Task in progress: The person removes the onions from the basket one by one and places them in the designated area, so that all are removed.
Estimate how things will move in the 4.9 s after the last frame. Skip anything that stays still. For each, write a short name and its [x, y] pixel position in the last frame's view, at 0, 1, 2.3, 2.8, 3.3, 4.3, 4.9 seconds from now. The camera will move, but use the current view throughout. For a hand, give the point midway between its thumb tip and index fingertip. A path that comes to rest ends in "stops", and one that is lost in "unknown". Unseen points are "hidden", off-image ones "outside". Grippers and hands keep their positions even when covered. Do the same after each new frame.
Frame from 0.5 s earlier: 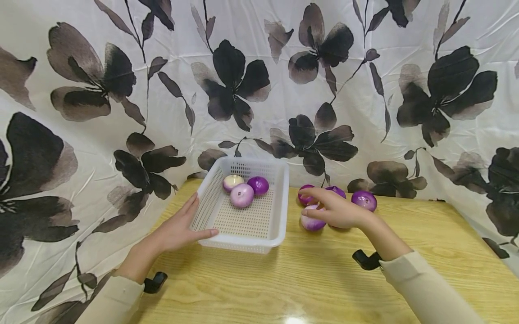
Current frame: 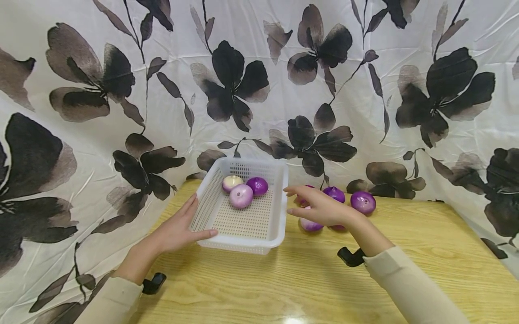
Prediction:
pale pink onion: [241, 196] [241, 196] [241, 196] [236, 197] [235, 200] [240, 185] [260, 184]
right hand: [278, 199] [254, 164] [232, 185] [232, 194] [229, 197] [234, 183] [253, 182]

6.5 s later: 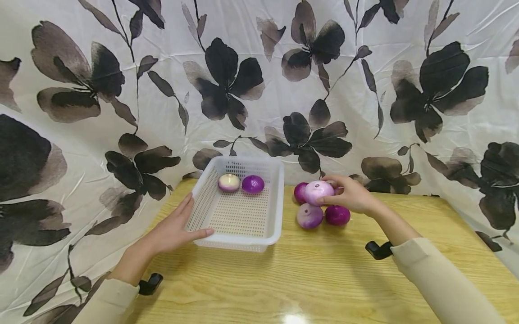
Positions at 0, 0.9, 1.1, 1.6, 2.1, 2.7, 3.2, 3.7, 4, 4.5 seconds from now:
pale pink onion: [319, 193] [360, 199] [365, 202] [370, 215] [367, 220] stops
right hand: [312, 190] [352, 198] [358, 202] [361, 213] [356, 215] [357, 214] [357, 217] [358, 217] [360, 216] [369, 216]

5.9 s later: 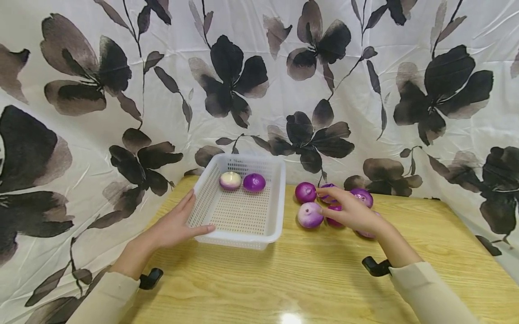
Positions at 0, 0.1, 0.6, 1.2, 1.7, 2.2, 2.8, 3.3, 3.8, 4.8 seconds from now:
deep purple onion: [254, 183] [254, 183] [254, 183] [254, 183] [254, 183] [252, 183] [248, 186] [243, 187] [238, 174] [273, 182]
right hand: [308, 202] [303, 200] [283, 190] [255, 166] [248, 158] [248, 172] [243, 184] [238, 185] [232, 173] [265, 180]

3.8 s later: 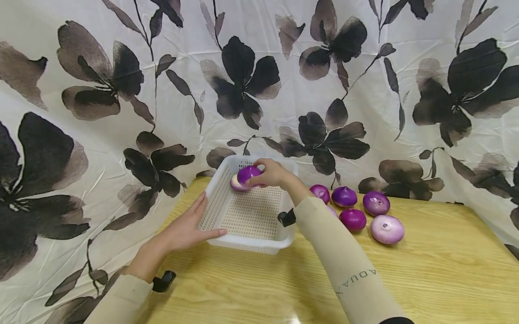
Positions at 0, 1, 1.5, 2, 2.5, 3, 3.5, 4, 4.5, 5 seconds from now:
deep purple onion: [249, 176] [285, 185] [303, 194] [310, 203] [316, 218] [325, 238] [327, 247] stops
right hand: [243, 175] [277, 182] [293, 191] [300, 201] [308, 213] [315, 234] [317, 244] [317, 243] [321, 244] [328, 242]

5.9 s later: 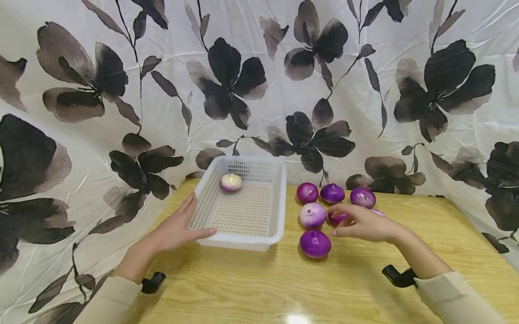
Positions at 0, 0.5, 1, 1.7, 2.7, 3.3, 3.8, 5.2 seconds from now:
cream-topped purple onion: [231, 183] [231, 183] [231, 183] [231, 183] [230, 183] [226, 190] [234, 176] [307, 204]
right hand: [320, 223] [305, 213] [278, 201] [248, 162] [225, 180] [217, 191] [225, 173] [297, 202]

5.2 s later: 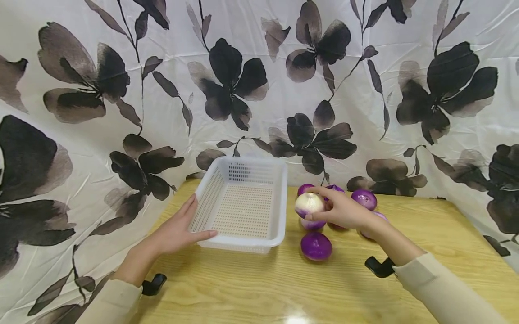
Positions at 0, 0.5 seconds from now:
cream-topped purple onion: [309, 206] [346, 230]
right hand: [299, 204] [334, 227]

